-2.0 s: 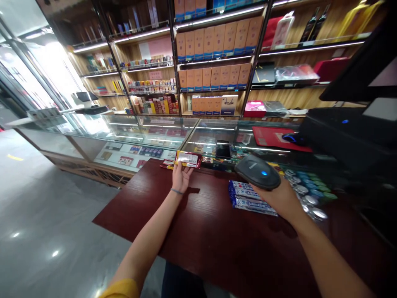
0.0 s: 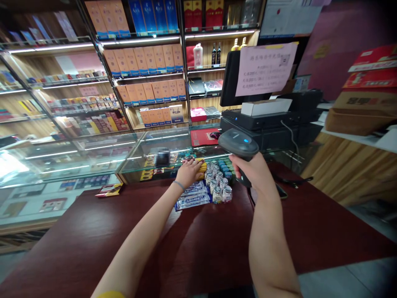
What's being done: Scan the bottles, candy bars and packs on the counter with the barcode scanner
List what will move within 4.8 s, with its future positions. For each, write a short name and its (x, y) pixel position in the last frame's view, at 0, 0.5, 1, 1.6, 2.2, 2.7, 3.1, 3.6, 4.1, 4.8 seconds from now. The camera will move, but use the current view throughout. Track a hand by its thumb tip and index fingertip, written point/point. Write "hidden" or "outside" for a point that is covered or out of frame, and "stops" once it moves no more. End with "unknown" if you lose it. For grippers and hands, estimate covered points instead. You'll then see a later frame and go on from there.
gray handheld barcode scanner: (239, 146) (218, 149) (170, 176) (161, 189) (169, 177) (167, 185) (166, 185) (202, 154) (231, 144) (231, 145)
red and yellow candy packet: (110, 189) (110, 189) (110, 189) (120, 189) (114, 188) (143, 180) (142, 180) (153, 171) (195, 160) (197, 159)
left hand: (206, 174)/(203, 163) (177, 174)/(176, 167) (122, 194)/(123, 186) (121, 197)/(117, 192) (99, 192)/(103, 190) (125, 189)/(131, 184) (126, 187)/(132, 184) (147, 174)/(144, 171) (191, 164)/(195, 162) (201, 172)/(204, 162)
right hand: (228, 155)/(235, 160) (208, 159)/(216, 169) (165, 188)/(167, 180) (158, 200)/(159, 188) (164, 189)/(166, 179) (169, 195)/(168, 182) (169, 196)/(166, 183) (195, 165)/(199, 159) (221, 154)/(227, 161) (221, 154)/(227, 162)

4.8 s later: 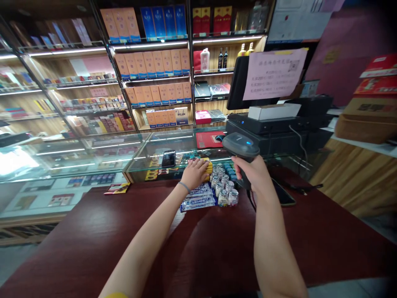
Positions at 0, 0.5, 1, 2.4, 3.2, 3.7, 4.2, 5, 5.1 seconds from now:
gray handheld barcode scanner: (241, 148) (198, 161) (176, 179) (172, 188) (190, 168) (231, 150) (261, 148) stops
red and yellow candy packet: (203, 161) (195, 162) stops
red and yellow candy packet: (117, 189) (117, 189) (119, 189) (145, 183) (147, 184) (166, 167) (204, 158) stops
left hand: (208, 174)/(210, 164) (151, 180)/(153, 174) (133, 192)/(125, 183) (133, 186)/(138, 181) (146, 189)/(140, 184) (162, 163)/(161, 160) (204, 162)/(208, 157) (205, 168)/(210, 160) (202, 168)/(206, 160)
right hand: (230, 157)/(236, 165) (189, 172)/(196, 179) (172, 190)/(175, 187) (175, 199)/(173, 186) (188, 179)/(189, 166) (224, 161)/(230, 163) (249, 156)/(256, 163) (249, 155)/(254, 161) (246, 156)/(250, 160)

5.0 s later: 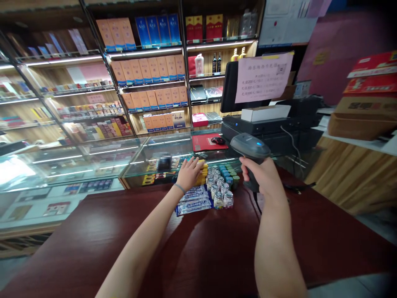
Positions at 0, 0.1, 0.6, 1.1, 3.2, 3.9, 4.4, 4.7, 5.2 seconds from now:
gray handheld barcode scanner: (250, 149) (248, 149) (229, 152) (227, 153) (168, 195) (175, 182) (179, 180) (185, 175) (198, 165)
red and yellow candy packet: (200, 161) (198, 162) (189, 164) (189, 164) (135, 190) (107, 194) (115, 195) (116, 194) (111, 194)
left hand: (200, 171)/(205, 163) (196, 171)/(200, 163) (151, 174)/(154, 170) (158, 175)/(160, 170) (133, 192)/(134, 190) (106, 199)/(111, 192) (119, 200)/(121, 196) (120, 200)/(121, 194) (123, 195)/(124, 187)
right hand: (238, 158)/(243, 163) (236, 158)/(240, 162) (219, 163)/(228, 173) (217, 163)/(226, 173) (170, 208)/(169, 195) (172, 194)/(174, 188) (175, 191)/(179, 189) unknown

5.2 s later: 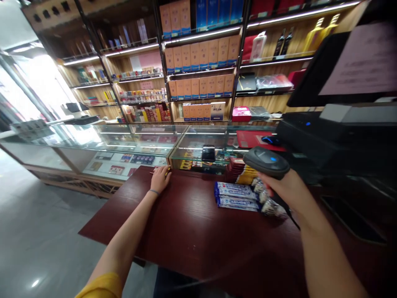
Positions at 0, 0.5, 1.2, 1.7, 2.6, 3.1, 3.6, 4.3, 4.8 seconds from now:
gray handheld barcode scanner: (267, 162) (319, 158) (325, 158) (268, 160) (213, 188) (224, 178) (228, 176) (236, 171) (243, 168)
red and yellow candy packet: (244, 160) (244, 160) (250, 163) (190, 164) (175, 171) (155, 164) (161, 171) (162, 169) (159, 169)
left hand: (170, 173)/(171, 166) (231, 167)/(234, 159) (248, 170)/(254, 168) (189, 165)/(185, 166) (172, 173)/(170, 174) (152, 168)/(149, 167) (159, 176)/(163, 173) (165, 176)/(166, 173) (171, 171)/(172, 167)
right hand: (254, 173)/(263, 181) (301, 168)/(314, 182) (305, 168)/(315, 178) (253, 169)/(259, 175) (215, 200)/(213, 189) (221, 190)/(222, 178) (224, 186)/(224, 175) unknown

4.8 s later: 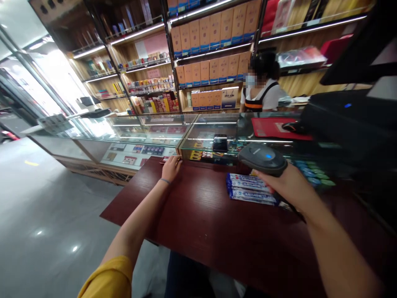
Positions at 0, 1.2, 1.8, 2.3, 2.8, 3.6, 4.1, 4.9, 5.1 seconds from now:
gray handheld barcode scanner: (263, 159) (389, 144) (310, 146) (229, 176) (234, 174) (244, 167) (246, 166) (324, 150) (350, 149)
red and yellow candy packet: hidden (277, 157) (202, 160) (189, 162) (183, 162) (172, 160) (174, 160) (170, 158) (170, 158)
left hand: (182, 162)/(182, 158) (276, 164)/(275, 163) (199, 161)/(195, 163) (185, 165)/(184, 164) (180, 163)/(178, 163) (170, 167)/(173, 164) (177, 166)/(177, 163) (216, 163)/(216, 160) (242, 163)/(242, 155)
right hand: (254, 171)/(259, 174) (354, 158)/(370, 173) (286, 156)/(293, 166) (232, 190)/(228, 174) (234, 187)/(232, 172) (240, 180)/(239, 167) (242, 178)/(241, 165) (306, 163)/(315, 167) (327, 164)/(346, 174)

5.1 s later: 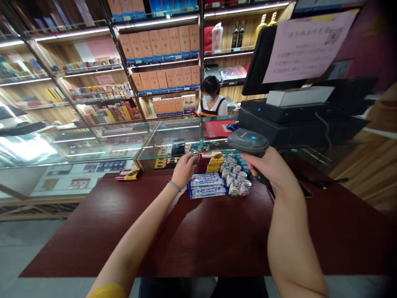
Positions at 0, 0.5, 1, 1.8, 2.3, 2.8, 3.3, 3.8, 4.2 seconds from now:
gray handheld barcode scanner: (248, 143) (262, 140) (249, 139) (180, 182) (180, 180) (183, 175) (184, 176) (184, 175) (200, 161)
red and yellow candy packet: (211, 154) (215, 155) (188, 157) (147, 173) (142, 172) (122, 173) (129, 173) (129, 172) (121, 173)
left hand: (194, 164)/(192, 158) (213, 163)/(218, 158) (186, 163)/(187, 160) (147, 175)/(144, 176) (141, 175)/(139, 175) (121, 178)/(124, 172) (130, 180)/(135, 173) (135, 180)/(134, 170) (146, 168)/(147, 163)
right hand: (239, 156)/(250, 161) (250, 152)/(262, 162) (237, 151)/(246, 160) (183, 193)/(181, 180) (183, 191)/(182, 179) (184, 187)/(183, 175) (185, 186)/(184, 176) (185, 186)/(184, 175) (200, 172)/(198, 160)

